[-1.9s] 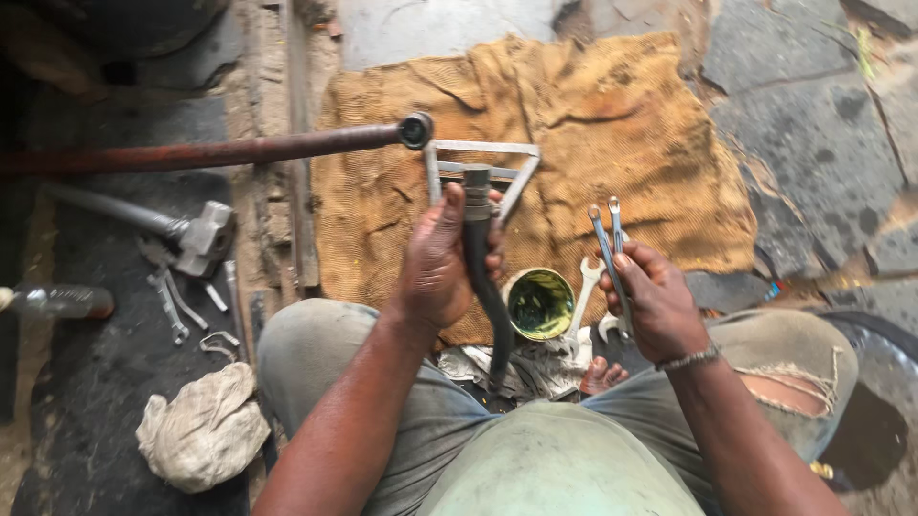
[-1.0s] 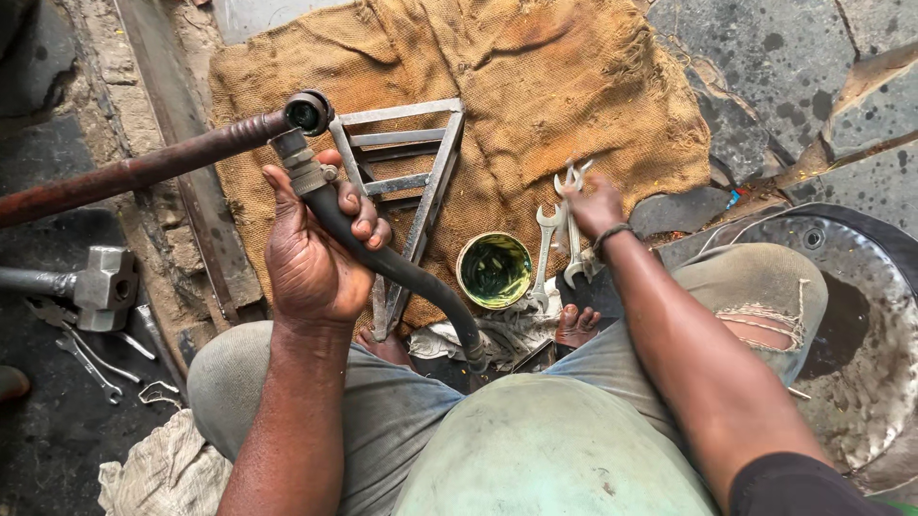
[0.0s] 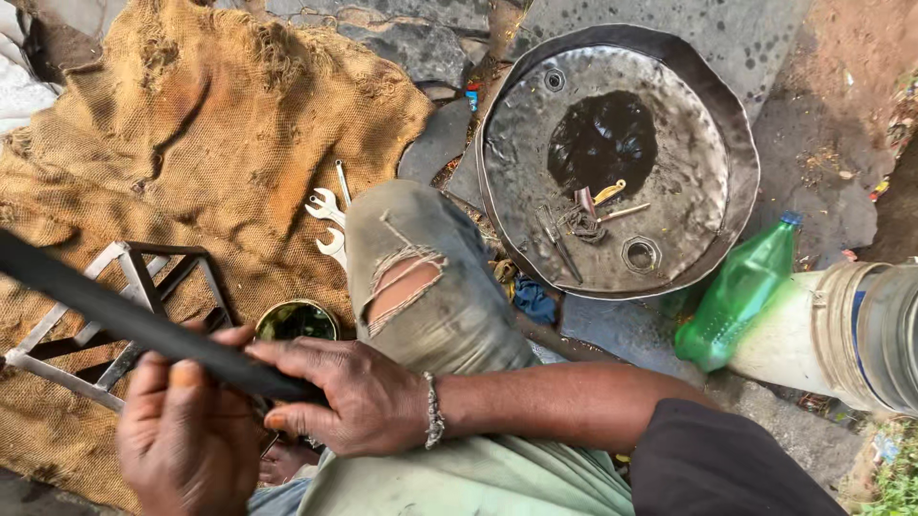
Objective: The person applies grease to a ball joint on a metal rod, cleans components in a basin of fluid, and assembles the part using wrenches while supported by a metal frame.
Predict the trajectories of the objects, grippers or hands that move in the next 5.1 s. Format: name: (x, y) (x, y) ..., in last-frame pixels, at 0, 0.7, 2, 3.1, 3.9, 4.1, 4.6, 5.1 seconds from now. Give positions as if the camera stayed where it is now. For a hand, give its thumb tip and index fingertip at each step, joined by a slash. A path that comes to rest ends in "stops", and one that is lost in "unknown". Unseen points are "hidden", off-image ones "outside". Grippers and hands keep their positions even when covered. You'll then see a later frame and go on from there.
black rubber hose with metal end fittings: (136, 324) (159, 383) (218, 345) (417, 270) (416, 270) (413, 270) (411, 274) (440, 254)
dark-handled paintbrush: (561, 248) (561, 248) (559, 240) (588, 205) (602, 194) (592, 192) (583, 204) (663, 122)
left hand: (181, 370)/(194, 346) (166, 425)/(180, 395) (223, 387)/(225, 361) (428, 285)/(413, 235) (426, 284)/(413, 235) (427, 282)/(413, 233) (424, 282)/(415, 232) (445, 295)/(432, 218)
right hand: (273, 421)/(247, 350) (615, 221)/(613, 221) (559, 268)/(570, 255) (588, 214)/(591, 212) (602, 213)/(604, 205) (604, 219)/(602, 211) (577, 218)/(579, 209) (671, 159)/(673, 147)

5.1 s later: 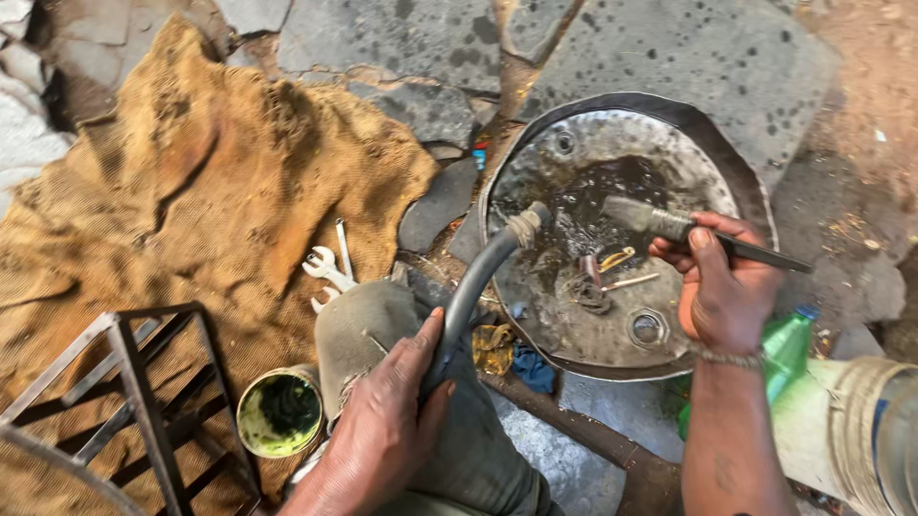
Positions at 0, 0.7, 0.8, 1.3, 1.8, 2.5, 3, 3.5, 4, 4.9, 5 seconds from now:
black rubber hose with metal end fittings: (445, 344) (461, 343) (462, 339) (455, 347) (427, 358) (437, 358) (434, 355) (441, 355) (446, 359) (422, 344) (369, 325)
dark-handled paintbrush: (696, 234) (676, 239) (651, 240) (635, 250) (644, 272) (592, 287) (631, 261) (597, 251) hidden hidden hidden
left hand: (449, 388)/(437, 306) (455, 386)/(452, 312) (454, 387)/(452, 310) (454, 388)/(454, 309) (428, 394)/(430, 333) (449, 381)/(441, 322) (450, 375)/(445, 319) (448, 385)/(444, 316) (454, 387)/(451, 319) (427, 369)/(429, 308) (360, 367)/(362, 304)
right hand: (698, 234)/(700, 219) (660, 236)/(656, 218) (635, 242)/(630, 224) (619, 251)/(619, 232) (627, 267)/(628, 244) (565, 275)/(562, 258) (598, 239)/(600, 240) (585, 215)/(563, 228) (575, 231)/(559, 214) (608, 195)/(592, 186) (605, 178)/(592, 171)

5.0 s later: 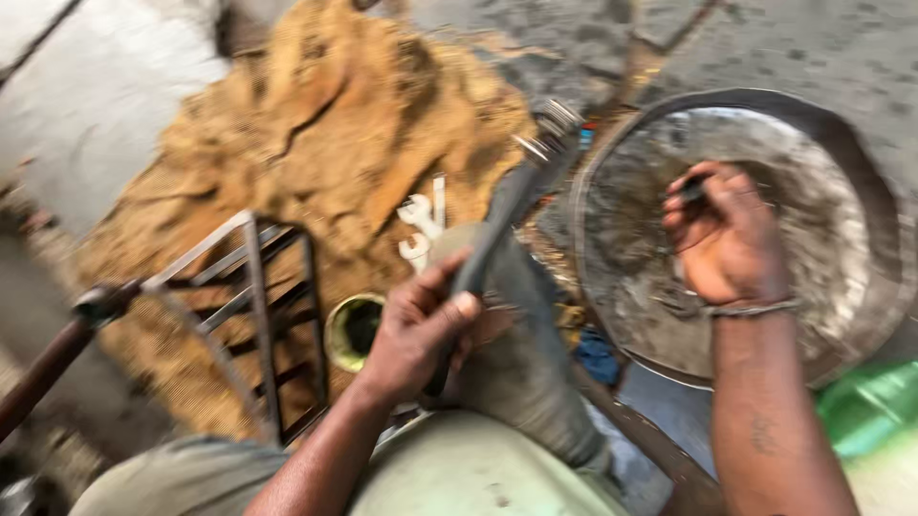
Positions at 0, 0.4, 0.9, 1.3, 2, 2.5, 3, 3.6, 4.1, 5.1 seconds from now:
black rubber hose with metal end fittings: (473, 272) (192, 291) (169, 312) (158, 339) (265, 318) (298, 335) (444, 302) (469, 297) (467, 297) (494, 297)
dark-handled paintbrush: hidden hidden hidden hidden hidden hidden (637, 290) (637, 290) (633, 284) (724, 259)
small round grey cap: hidden hidden hidden (318, 355) (408, 234) (438, 194) stops
left hand: (463, 303)/(468, 256) (165, 302)/(184, 257) (147, 328)/(167, 290) (130, 344)/(145, 311) (252, 329)/(275, 304) (292, 353)/(298, 328) (445, 319)/(442, 276) (477, 313)/(471, 271) (479, 312)/(471, 271) (503, 318)/(495, 266)
right hand: (718, 180)/(704, 173) (436, 251)/(427, 249) (335, 368)/(350, 361) (324, 363)/(324, 339) (525, 189)/(527, 182) (492, 180)/(493, 179) (710, 307)/(711, 302) (681, 318)/(684, 315) (652, 307)/(669, 293) (702, 251)/(706, 253)

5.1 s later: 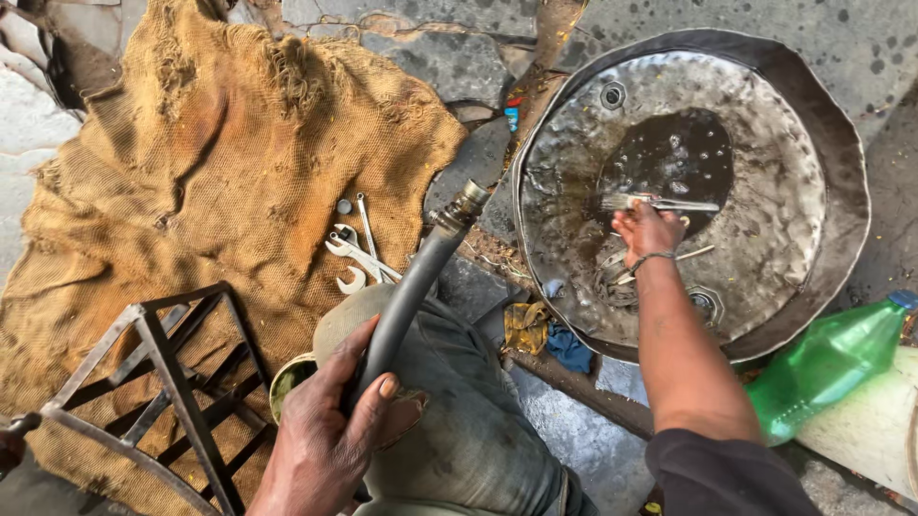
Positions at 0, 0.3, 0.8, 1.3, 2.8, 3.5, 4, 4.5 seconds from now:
black rubber hose with metal end fittings: (376, 358) (408, 359) (480, 322) (476, 336) (447, 288) (455, 283) (452, 291) (447, 282)
dark-handled paintbrush: (657, 205) (689, 192) (699, 262) (598, 287) (595, 219) (604, 193) (609, 173) (617, 165)
left hand: (390, 384)/(374, 317) (424, 385)/(396, 309) (497, 334)/(484, 268) (495, 334)/(484, 273) (465, 286)/(470, 252) (465, 280)/(468, 243) (460, 290)/(465, 248) (453, 284)/(463, 244)
right hand: (634, 200)/(638, 202) (663, 184)/(666, 172) (613, 219)/(618, 212) (568, 231)/(568, 216) (570, 208)/(568, 198) (577, 165)/(574, 158) (575, 153)/(567, 143) (578, 134)/(573, 118)

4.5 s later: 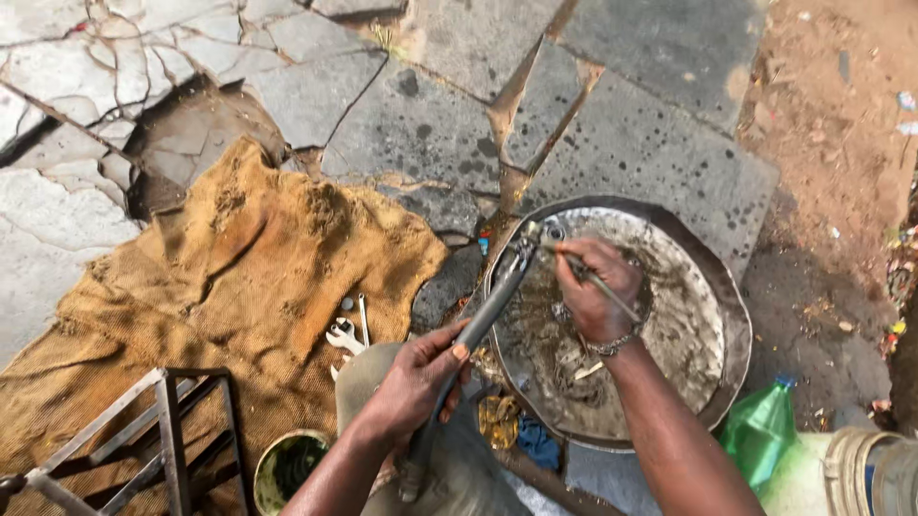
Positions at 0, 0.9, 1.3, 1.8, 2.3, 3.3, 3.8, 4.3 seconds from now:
black rubber hose with metal end fittings: (459, 351) (432, 330) (431, 324) (491, 352) (521, 384) (569, 330) (646, 325) (625, 346)
dark-handled paintbrush: (585, 274) (552, 312) (516, 284) (603, 270) (628, 366) (676, 360) (692, 358) (662, 387)
left hand: (465, 350)/(472, 324) (433, 320)/(439, 294) (424, 313)/(439, 290) (364, 318)/(406, 298) (352, 332)/(428, 302) (337, 322)/(417, 301) (339, 320)/(421, 302) (344, 322)/(425, 301)
right hand: (558, 251)/(555, 241) (520, 297)/(515, 292) (489, 270)/(482, 275) (563, 289)/(558, 302) (605, 359)/(597, 371) (557, 357)/(550, 345) (675, 333)/(665, 337) (654, 361)/(633, 356)

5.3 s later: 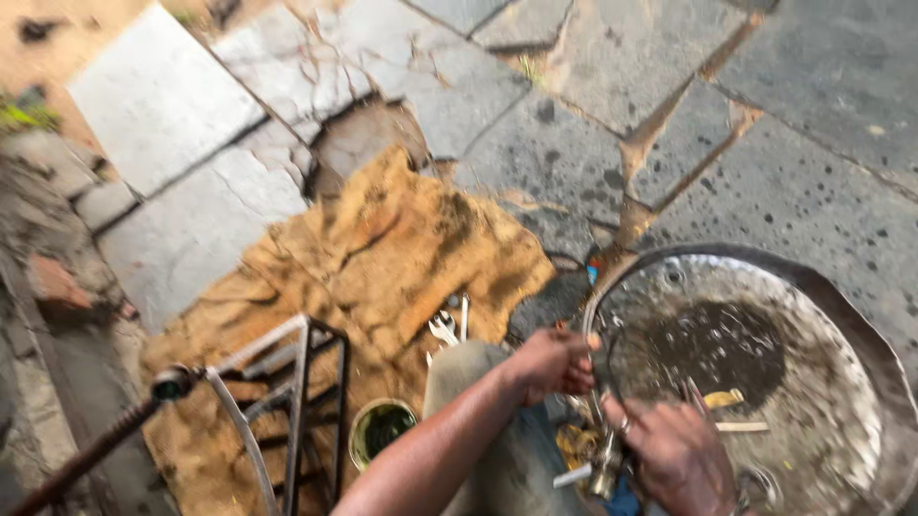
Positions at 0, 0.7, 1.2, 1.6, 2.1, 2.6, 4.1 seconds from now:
black rubber hose with metal end fittings: (600, 373) (544, 391) (546, 394) (553, 397) (555, 401) (566, 402) (576, 419)
dark-handled paintbrush: (588, 470) (731, 404) (703, 320) (694, 339) (676, 356) (701, 346) (487, 160)
left hand: (599, 343)/(597, 351) (571, 352)/(576, 334) (583, 354)/(588, 331) (586, 365)/(598, 349) (585, 362)/(597, 348) (587, 364)/(598, 348) (623, 372)/(620, 347)
right hand: (650, 445)/(611, 399) (710, 391)/(708, 400) (657, 295)/(659, 283) (662, 316)/(663, 313) (661, 339)/(656, 328) (677, 320)/(679, 313) (474, 176)/(463, 162)

